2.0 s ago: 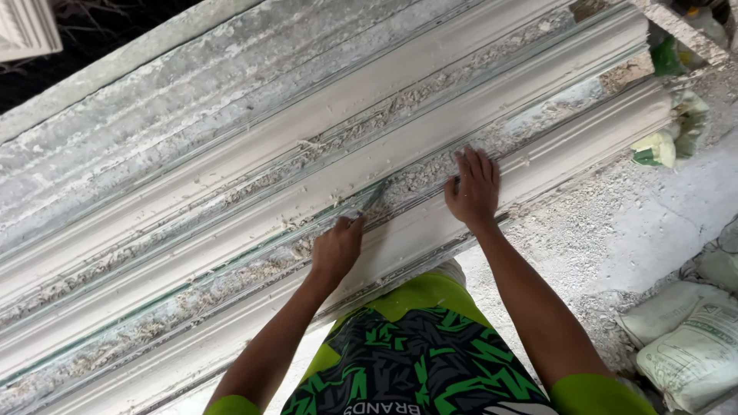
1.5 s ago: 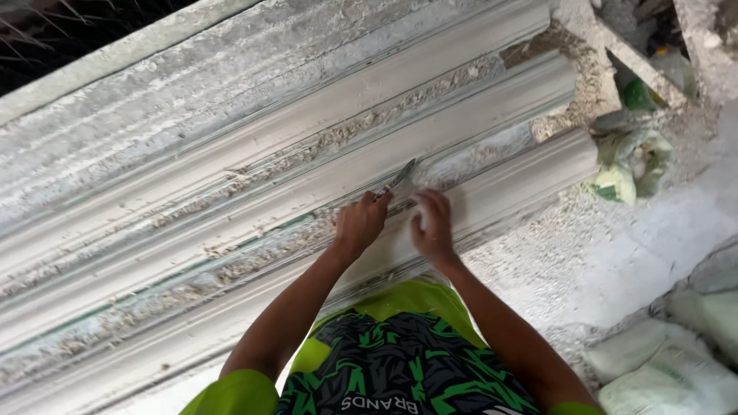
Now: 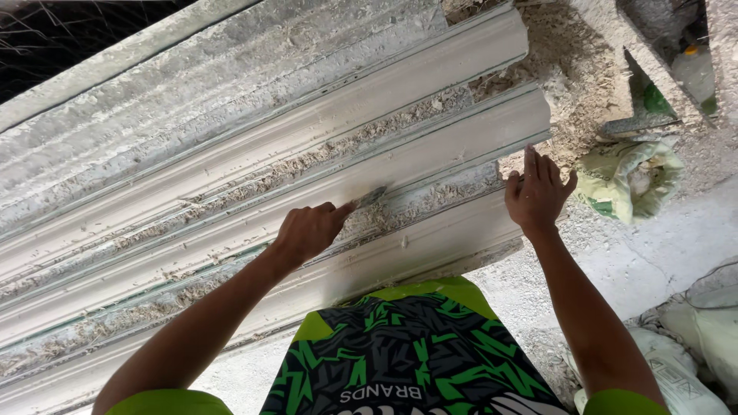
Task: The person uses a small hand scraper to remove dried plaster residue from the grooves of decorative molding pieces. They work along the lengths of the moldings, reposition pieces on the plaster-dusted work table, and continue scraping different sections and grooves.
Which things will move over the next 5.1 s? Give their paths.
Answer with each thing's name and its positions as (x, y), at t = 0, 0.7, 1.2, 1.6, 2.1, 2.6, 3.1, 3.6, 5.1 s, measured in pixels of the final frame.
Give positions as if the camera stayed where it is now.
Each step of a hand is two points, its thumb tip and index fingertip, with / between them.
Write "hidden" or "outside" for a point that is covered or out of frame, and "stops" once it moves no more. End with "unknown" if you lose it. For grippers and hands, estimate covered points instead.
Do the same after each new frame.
small metal hand scraper: (361, 202) (349, 212) (362, 202) (367, 209) (376, 203) (393, 196) (429, 180) (444, 177) (492, 201)
left hand: (346, 218)/(353, 202) (342, 220)/(339, 207) (354, 210)/(358, 200) (342, 227)/(357, 211) (349, 221)/(364, 203) (370, 214)/(383, 199) (399, 202)/(411, 183) (422, 195)/(432, 178) (485, 216)/(495, 189)
right hand: (517, 173)/(531, 146) (514, 169)/(528, 142) (518, 164)/(531, 138) (519, 164)/(529, 140) (514, 166)/(528, 143) (515, 164)/(526, 141) (512, 168)/(523, 145) (512, 169)/(519, 150) (496, 213)/(506, 196)

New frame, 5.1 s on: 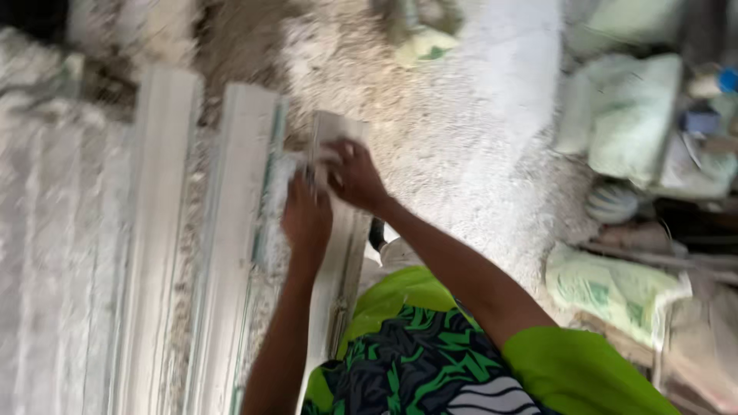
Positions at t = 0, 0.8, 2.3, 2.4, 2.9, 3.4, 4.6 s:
small metal hand scraper: (310, 175) (350, 277) (255, 291) (257, 293) (265, 290) (257, 266) (282, 175)
left hand: (321, 188)/(301, 167) (358, 283)/(347, 262) (252, 318)/(243, 300) (259, 315)/(250, 299) (272, 315)/(258, 297) (257, 292)/(247, 276) (284, 205)/(281, 188)
right hand: (326, 176)/(315, 161) (388, 215)/(378, 194) (303, 190)/(290, 167) (301, 189)/(289, 166) (300, 189)/(286, 166) (299, 185)/(284, 163) (316, 132)/(312, 119)

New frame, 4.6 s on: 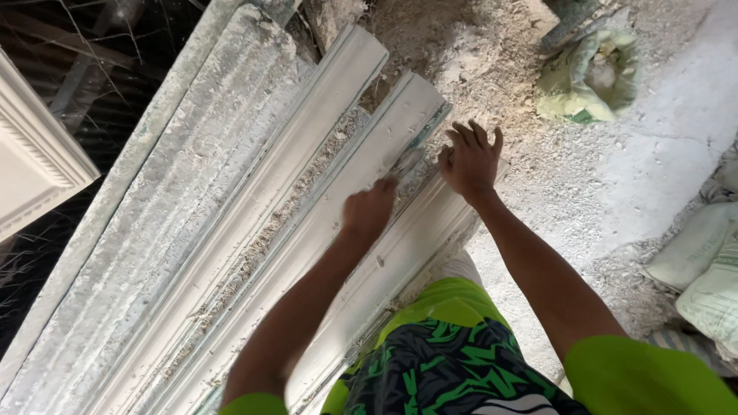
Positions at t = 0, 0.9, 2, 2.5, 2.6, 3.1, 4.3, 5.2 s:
small metal hand scraper: (400, 169) (431, 125) outside outside outside outside outside outside
left hand: (387, 196)/(392, 180) (418, 153)/(416, 141) outside outside outside outside outside outside
right hand: (449, 147)/(451, 134) (444, 147)/(445, 139) (286, 348)/(293, 338) outside outside outside outside outside

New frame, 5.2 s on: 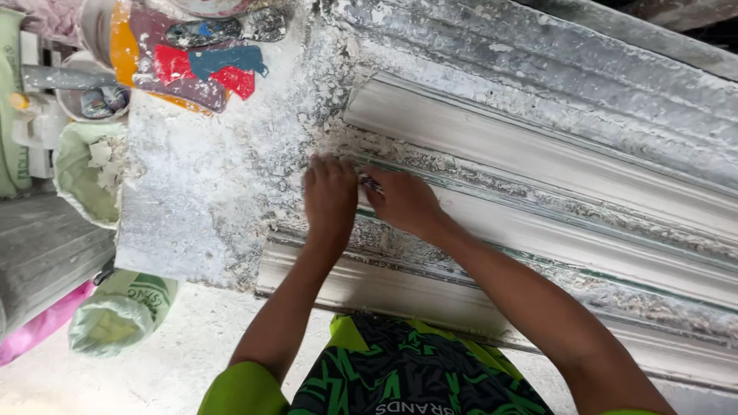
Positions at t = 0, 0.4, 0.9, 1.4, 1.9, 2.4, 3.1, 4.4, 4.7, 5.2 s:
small metal hand scraper: (367, 181) (394, 184) (409, 163) (387, 150) (380, 130) (379, 145) (472, 174) (531, 211) (389, 155) (516, 192)
left hand: (343, 185)/(342, 164) (372, 184)/(373, 172) (392, 193)/(369, 163) (383, 187)/(367, 164) (381, 167)/(382, 168) (369, 156)/(363, 139) (452, 185)/(446, 171) (505, 206)/(519, 203) (376, 173)/(375, 145) (491, 202)/(498, 184)
right hand: (375, 193)/(373, 176) (397, 200)/(393, 180) (420, 170)/(419, 181) (401, 162)/(400, 170) (434, 215)/(429, 188) (564, 271)/(593, 255) (563, 270)/(592, 253) (564, 271)/(586, 254) (561, 269)/(584, 253) (570, 270)/(590, 251)

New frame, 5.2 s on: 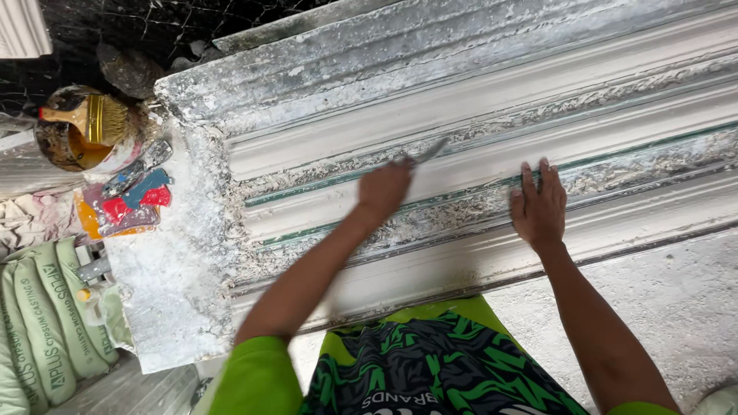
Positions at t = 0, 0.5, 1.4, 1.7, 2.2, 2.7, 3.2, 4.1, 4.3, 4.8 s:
small metal hand scraper: (422, 156) (471, 142) (407, 165) (385, 173) (420, 165) (476, 147) (414, 149) (397, 160) (514, 130) (475, 156)
left hand: (406, 176)/(406, 159) (449, 166)/(453, 146) (437, 168)/(440, 166) (354, 188)/(385, 171) (388, 179)/(422, 169) (435, 156)/(465, 147) (391, 154)/(399, 147) (385, 172)/(377, 159) (502, 143)/(486, 148) (445, 171)/(473, 152)
right hand: (516, 191)/(525, 164) (515, 193)/(526, 165) (511, 193)/(521, 164) (586, 188)/(598, 161) (608, 170)/(621, 146) (611, 169)/(628, 141) (608, 167)/(631, 140) (610, 173)/(631, 145) (610, 172)/(632, 147) (606, 176)/(629, 151)

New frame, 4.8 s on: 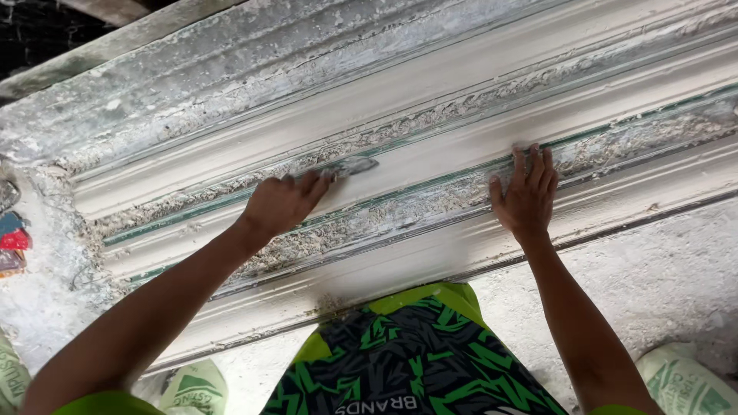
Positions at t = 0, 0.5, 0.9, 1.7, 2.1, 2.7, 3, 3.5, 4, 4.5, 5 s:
small metal hand scraper: (344, 169) (408, 146) (490, 122) (520, 95) (385, 133) (496, 110) (448, 135) (429, 131) (534, 91) (695, 53) (470, 106)
left hand: (313, 188)/(340, 167) (375, 162)/(398, 147) (470, 136)/(467, 128) (496, 112)/(497, 96) (367, 151)/(364, 134) (469, 131)/(474, 114) (420, 153)/(437, 137) (395, 152)/(424, 131) (503, 99)/(518, 86) (649, 70)/(651, 65) (458, 120)/(446, 104)
right hand: (496, 175)/(520, 147) (497, 175)/(517, 146) (493, 177)/(516, 149) (495, 171)/(515, 143) (595, 157)/(621, 125) (654, 118)/(674, 86) (639, 121)/(671, 89) (651, 127)/(674, 93) (657, 124)/(680, 89) (660, 123)/(678, 93) (655, 129)/(670, 103)

